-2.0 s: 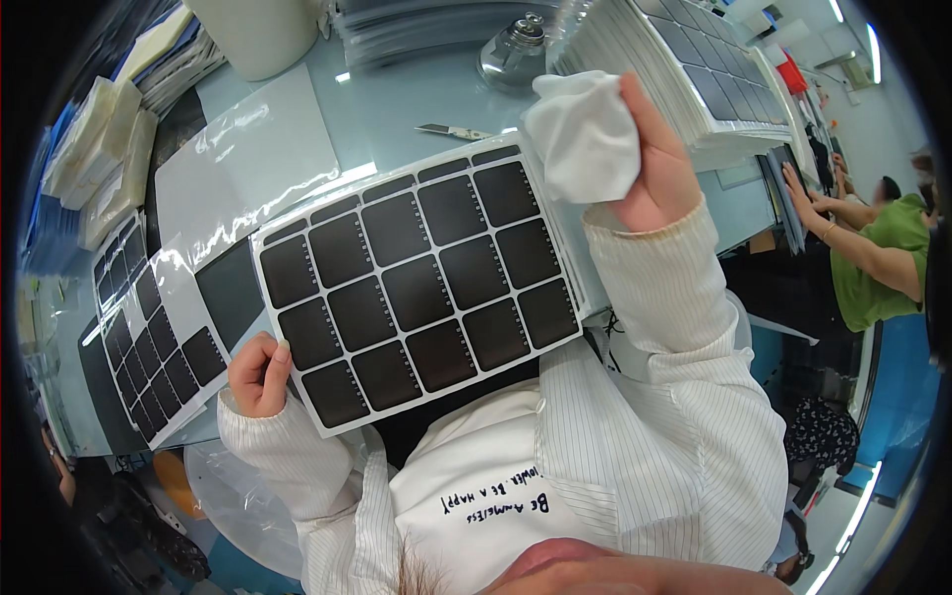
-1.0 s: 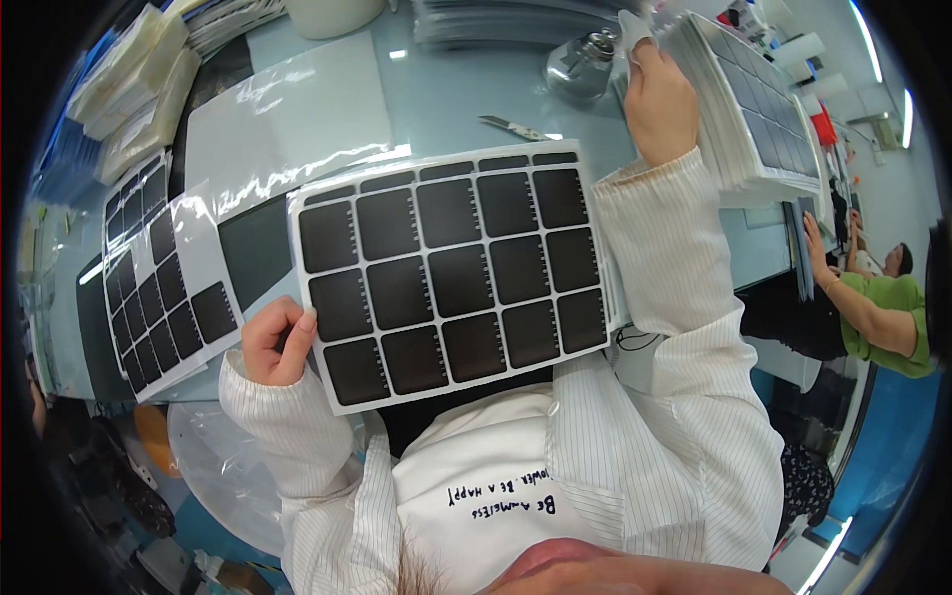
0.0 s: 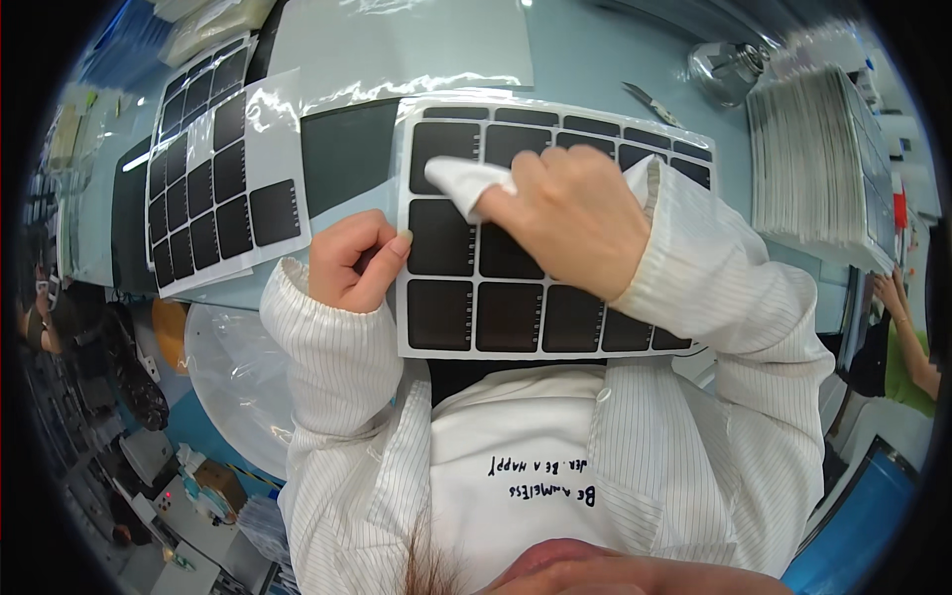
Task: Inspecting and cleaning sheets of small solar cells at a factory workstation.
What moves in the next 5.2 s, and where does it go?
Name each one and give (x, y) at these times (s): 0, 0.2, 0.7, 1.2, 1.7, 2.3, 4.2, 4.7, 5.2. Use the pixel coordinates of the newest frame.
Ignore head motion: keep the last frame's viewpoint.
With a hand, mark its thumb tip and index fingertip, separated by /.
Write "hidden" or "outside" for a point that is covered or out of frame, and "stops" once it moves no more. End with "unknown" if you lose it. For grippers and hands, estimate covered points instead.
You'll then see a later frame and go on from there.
white wiping cloth: (470, 183) (477, 184) (453, 178) (486, 166) (560, 142) (752, 132) hidden hidden hidden
white sheet of dark solar cells: (565, 242) (560, 241) (561, 241) (561, 242) (552, 241) (522, 230) (635, 92) (724, 93) (903, 215)
right hand: (534, 196)/(519, 186) (526, 209)/(494, 188) (495, 206)/(482, 195) (520, 229)/(512, 215) (598, 204)/(589, 184) (751, 157)/(757, 136) (884, 240)/(876, 242) (907, 254)/(897, 249) (931, 279)/(922, 273)

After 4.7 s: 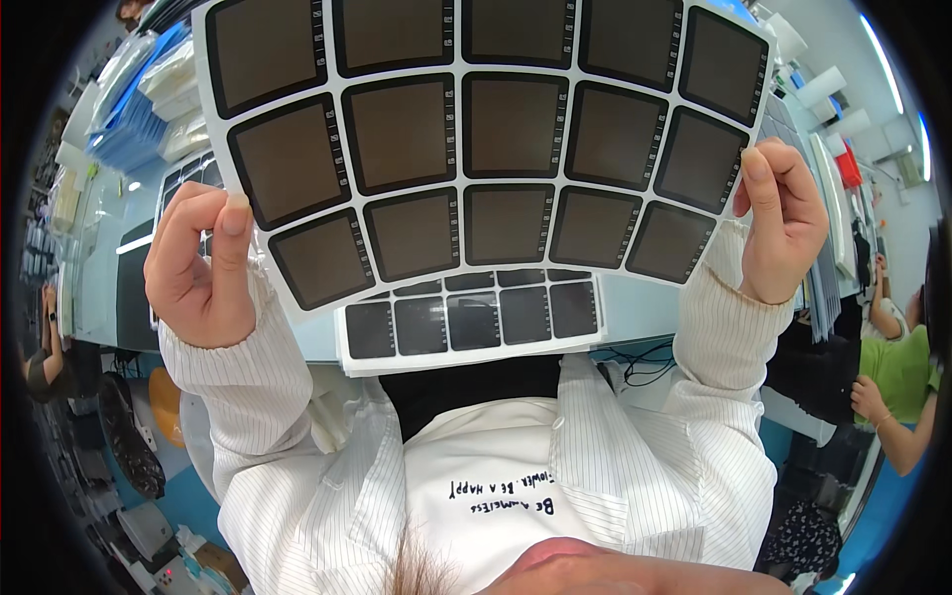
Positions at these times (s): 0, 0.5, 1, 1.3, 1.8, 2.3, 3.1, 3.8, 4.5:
white sheet of dark solar cells: (515, 125) (733, 128) (813, 150) (786, 147) (770, 139) (750, 128) stops
white sheet of dark solar cells: (472, 297) (472, 297) (472, 297) (472, 297) (472, 297) (472, 297) (472, 297) (472, 297) (468, 260)
clear plastic protective film: (472, 297) (472, 297) (472, 297) (472, 297) (472, 297) (472, 297) (472, 297) (505, 262) (215, 437)
left hand: (240, 200)/(236, 213) (562, 45)/(531, 62) (728, 80)/(705, 93) (706, 102)/(681, 118) (608, 111)/(580, 123) (554, 212)/(556, 174) (561, 216)/(562, 181) (560, 198)/(565, 192) (136, 508)/(142, 499)
right hand: (756, 160)/(746, 164) (843, 180)/(832, 184) (842, 144)/(835, 147) (815, 137)/(809, 141) (811, 132)/(805, 139) (815, 142)/(810, 148) (591, 190)/(592, 176) (578, 164)/(578, 184) (582, 166)/(583, 185)

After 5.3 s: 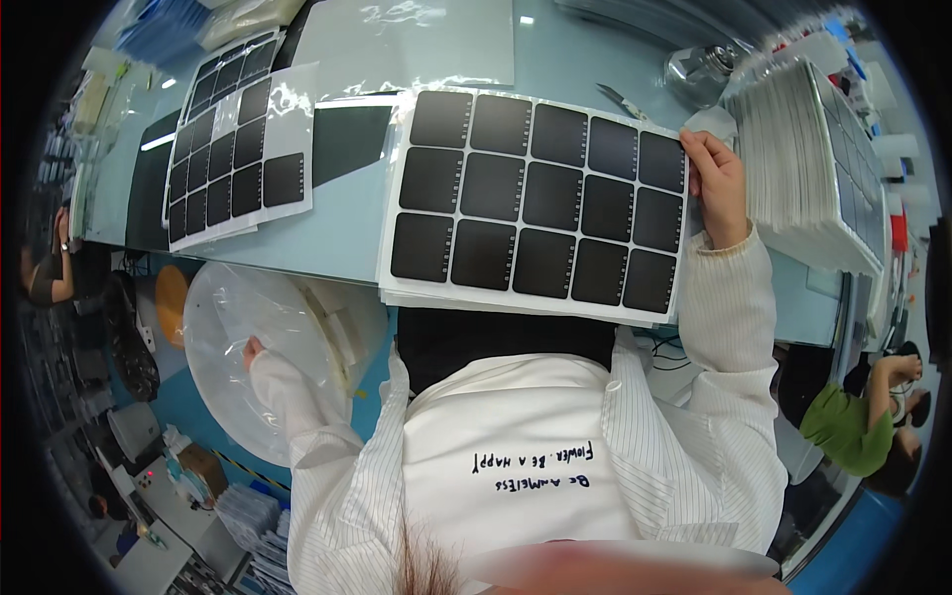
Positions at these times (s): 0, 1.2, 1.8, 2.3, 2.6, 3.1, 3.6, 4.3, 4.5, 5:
white sheet of dark solar cells: (552, 198) (530, 209) (532, 246) (562, 257) (570, 257) (570, 225) (569, 209) (577, 157) (634, 83) (758, 53)
left hand: (250, 334)/(251, 336) (360, 193)/(349, 203) (336, 215)/(323, 243) (348, 218)/(337, 245) (353, 214)/(351, 239) (360, 193)/(353, 227) (357, 179)/(350, 209) (316, 148)/(321, 171) (302, 96)/(316, 97) (308, 25)/(309, 30)
right hand: (688, 133)/(682, 149) (674, 223)/(674, 232) (715, 267)/(716, 291) (751, 287)/(750, 308) (756, 283)/(752, 305) (758, 236)/(756, 257) (758, 221)/(757, 241) (760, 202)/(751, 219) (794, 186)/(786, 187) (848, 183)/(835, 177)

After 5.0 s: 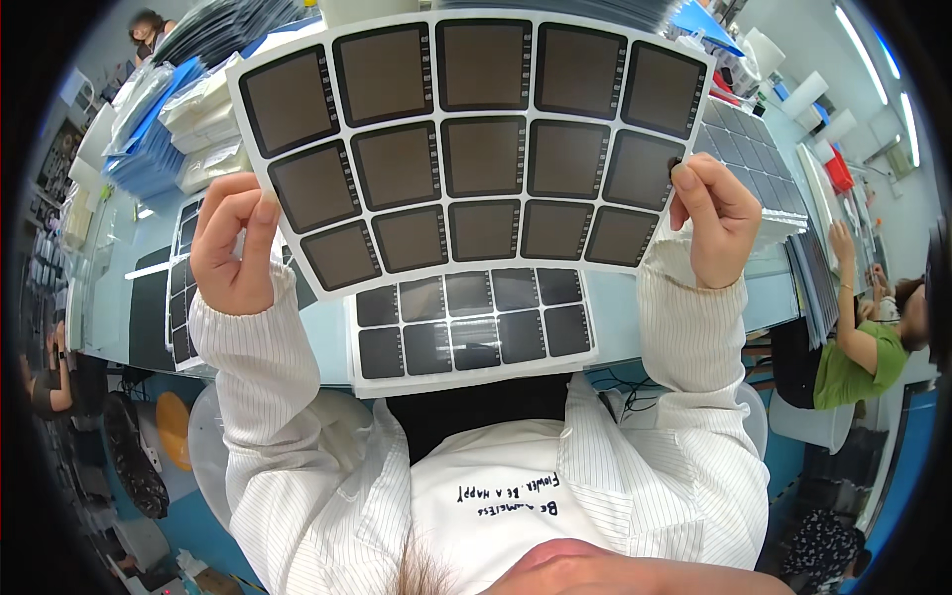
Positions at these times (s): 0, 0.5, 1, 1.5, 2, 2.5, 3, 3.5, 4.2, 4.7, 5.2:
white sheet of dark solar cells: (483, 156) (495, 102) (482, 112) (463, 128) (727, 164) (724, 139) (736, 147) (737, 142) (729, 145) stops
left hand: (272, 202)/(273, 204) (232, 163)/(239, 162) (232, 173)/(239, 170) (217, 185)/(227, 197) (617, 101)/(594, 117) (655, 112)/(629, 117) (694, 145)/(667, 97) (693, 135)/(672, 89) (470, 240)/(480, 197) (486, 245)/(484, 207) (487, 245)/(488, 211)
right hand: (683, 172)/(672, 174) (730, 140)/(716, 123) (720, 141)/(706, 130) (694, 149)/(681, 148) (811, 170)/(802, 177) (779, 141)/(781, 148) (788, 188)/(786, 186) (787, 177)/(780, 184) (636, 233)/(634, 210) (566, 219)/(565, 198) (574, 227)/(569, 204)

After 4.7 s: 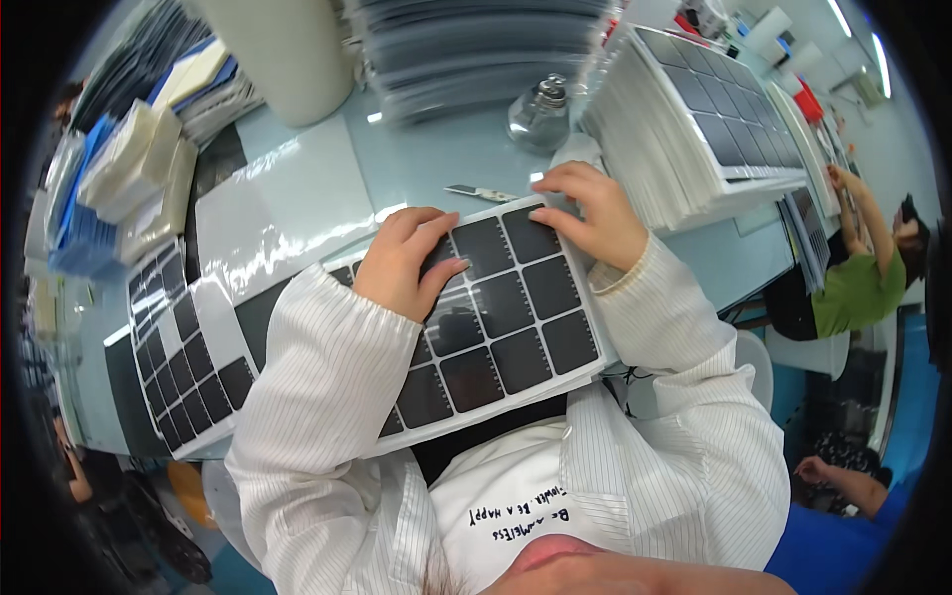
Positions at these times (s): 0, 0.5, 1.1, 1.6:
right hand: (546, 211)/(541, 186) (556, 218)/(546, 191) (555, 220)/(558, 195) (534, 255)/(540, 246)

